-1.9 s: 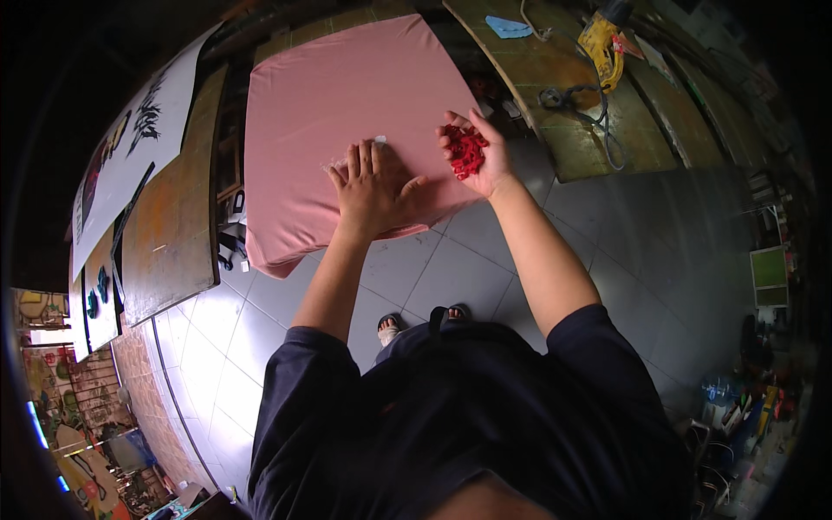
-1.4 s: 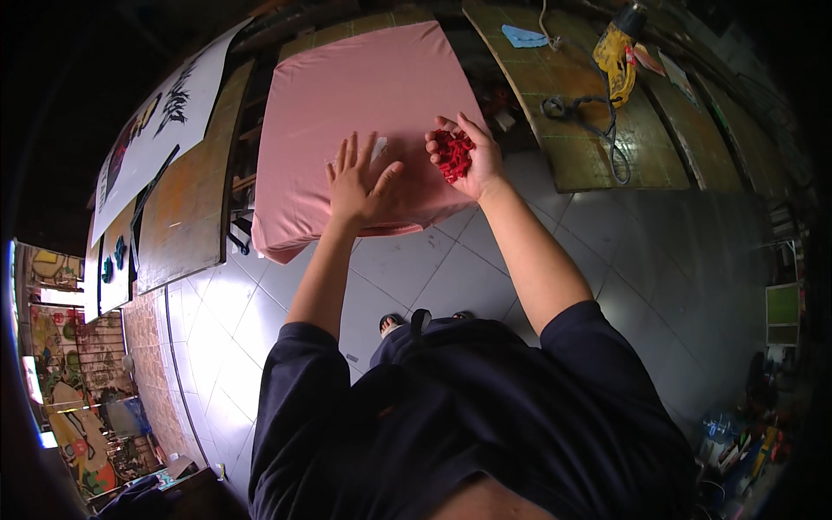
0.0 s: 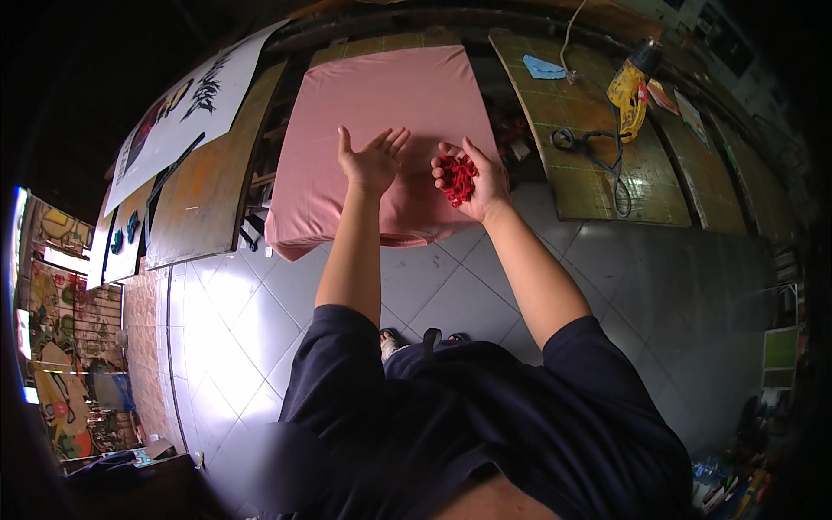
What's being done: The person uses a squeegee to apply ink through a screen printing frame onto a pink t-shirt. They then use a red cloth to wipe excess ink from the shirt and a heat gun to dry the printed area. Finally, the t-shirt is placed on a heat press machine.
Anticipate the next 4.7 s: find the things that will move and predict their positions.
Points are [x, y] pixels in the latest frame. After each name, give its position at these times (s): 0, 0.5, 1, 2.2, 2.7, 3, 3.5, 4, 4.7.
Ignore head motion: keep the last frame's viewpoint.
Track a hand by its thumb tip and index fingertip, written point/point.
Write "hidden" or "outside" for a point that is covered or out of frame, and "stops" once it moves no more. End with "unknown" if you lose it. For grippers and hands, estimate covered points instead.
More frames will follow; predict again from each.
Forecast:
red shredded cloth rag: [456, 178] [457, 179] [460, 190] [386, 163] [387, 173] [398, 157] [399, 147] [384, 165] [342, 171]
left hand: [340, 127]/[390, 130] [297, 150]/[290, 142] [317, 165]/[277, 155] [320, 169]/[287, 158] stops
right hand: [467, 138]/[443, 148] [468, 142]/[445, 149] [455, 156]/[450, 154] [397, 164]/[389, 161] [393, 168]/[391, 158] [404, 146]/[403, 139] [410, 141]/[403, 135] [392, 169]/[380, 167] [353, 169]/[342, 169]

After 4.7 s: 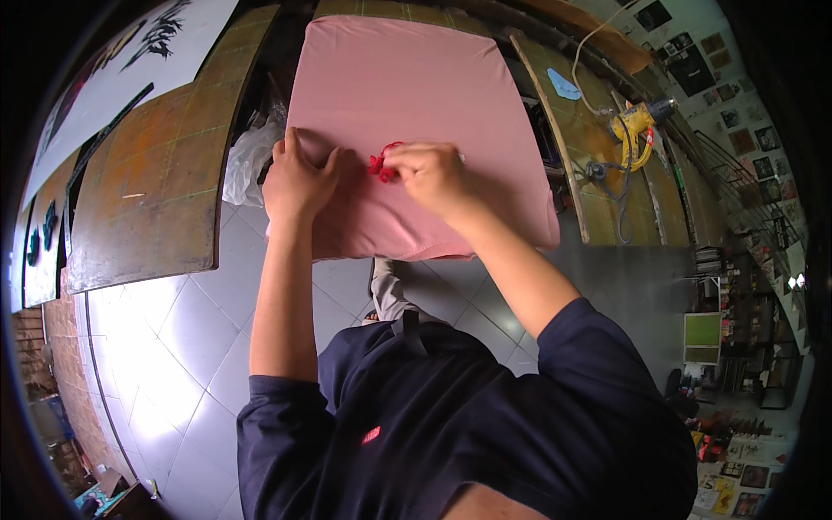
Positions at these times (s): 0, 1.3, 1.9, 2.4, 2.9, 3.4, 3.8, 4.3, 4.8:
red shredded cloth rag: [383, 162] [597, 193] stops
left hand: [339, 153]/[287, 128] [621, 394]/[661, 352] [623, 440]/[634, 439] [487, 213]/[438, 156] [478, 244]/[435, 182] [516, 298]/[498, 230] [514, 323]/[521, 261] [453, 224]/[453, 180] [451, 235]/[432, 170]
right hand: [400, 163]/[386, 161] [606, 201]/[609, 201] [601, 205]/[603, 204] stops

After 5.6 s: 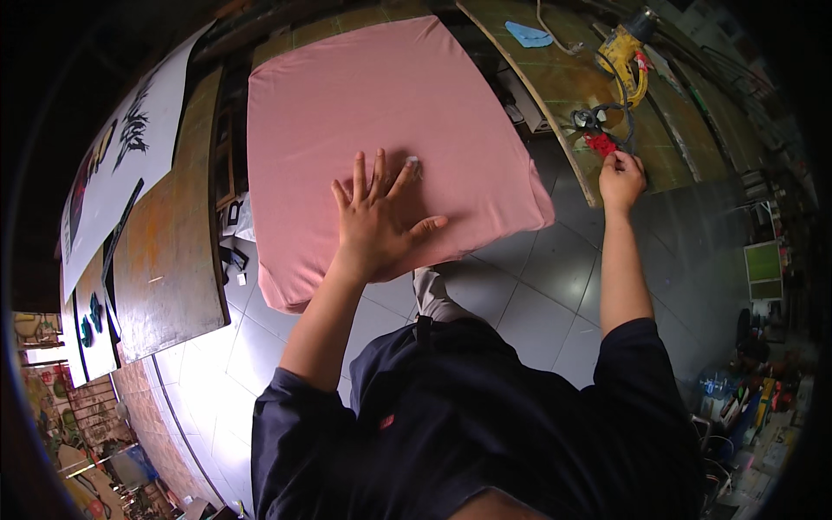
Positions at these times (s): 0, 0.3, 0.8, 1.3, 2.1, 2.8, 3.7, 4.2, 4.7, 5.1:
red shredded cloth rag: [601, 144] [600, 143] [599, 146] [537, 102] [386, 187] [395, 184] [394, 144] [390, 170] [379, 167] [395, 171]
left hand: [442, 224]/[408, 162] [444, 218]/[411, 160] [310, 211]/[265, 185] [327, 217]/[283, 192] [325, 206]/[287, 189] [326, 204]/[287, 188] unknown
right hand: [612, 154]/[614, 152] [612, 155]/[615, 154] [598, 155]/[610, 151] [579, 84]/[577, 67] [421, 170]/[403, 165] [423, 154]/[413, 152] [410, 103]/[405, 85] [412, 181]/[415, 167] [399, 166]/[402, 151] [402, 137]/[395, 130]

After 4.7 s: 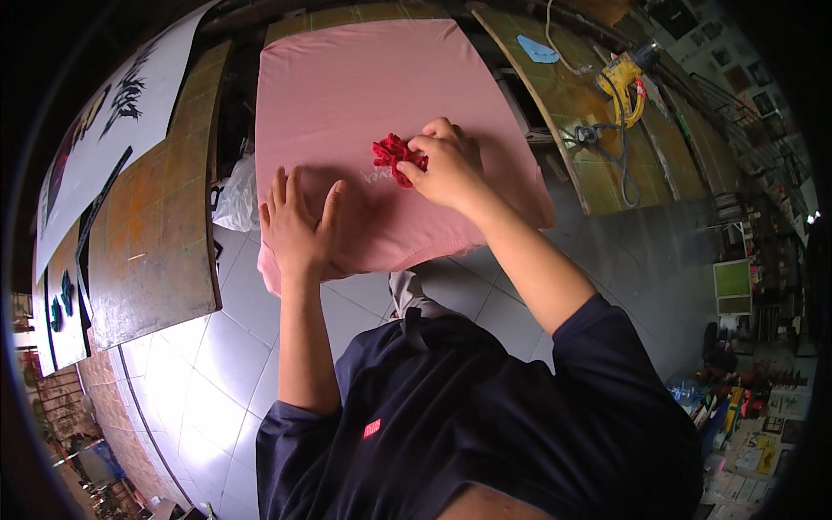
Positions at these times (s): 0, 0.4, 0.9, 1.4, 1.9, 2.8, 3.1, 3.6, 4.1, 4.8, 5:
red shredded cloth rag: [397, 157] [419, 162] [408, 178] [409, 184] [410, 177] [414, 188] [414, 188] [414, 188] [414, 188] [420, 176] [432, 156]
right hand: [414, 159]/[420, 145] [427, 130]/[420, 123] [424, 156]/[432, 138] [419, 157]/[431, 122] [429, 145]/[424, 135] unknown

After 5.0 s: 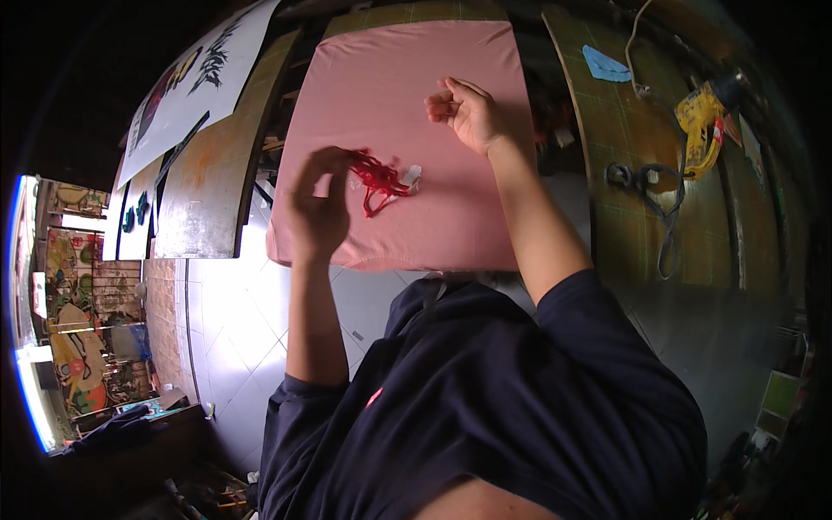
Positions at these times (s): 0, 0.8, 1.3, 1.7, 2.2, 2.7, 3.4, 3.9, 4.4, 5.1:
red shredded cloth rag: [377, 177] [384, 194] [364, 178] [358, 179] [371, 189] [380, 185] stops
left hand: [342, 166]/[344, 157] [390, 198]/[380, 179] [354, 180]/[356, 166] [349, 183]/[349, 172] [383, 195]/[371, 178] [435, 221]/[382, 176] [434, 155]/[388, 112] [445, 140]/[395, 107] [421, 147]/[373, 108] [355, 130]/[336, 118]

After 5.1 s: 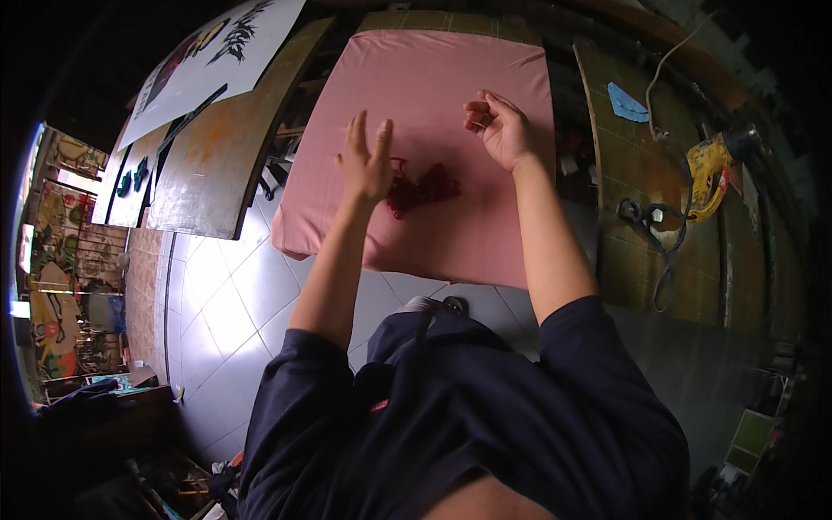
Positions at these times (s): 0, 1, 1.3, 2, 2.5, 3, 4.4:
red shredded cloth rag: [419, 187] [372, 185] [383, 183] [384, 176] [483, 117] [482, 121] [481, 125]
left hand: [385, 127]/[365, 112] [350, 147]/[347, 138] [380, 194]/[376, 174] [377, 176]/[384, 156] [445, 227]/[396, 177] [479, 337]/[501, 277] [494, 331]/[499, 304]

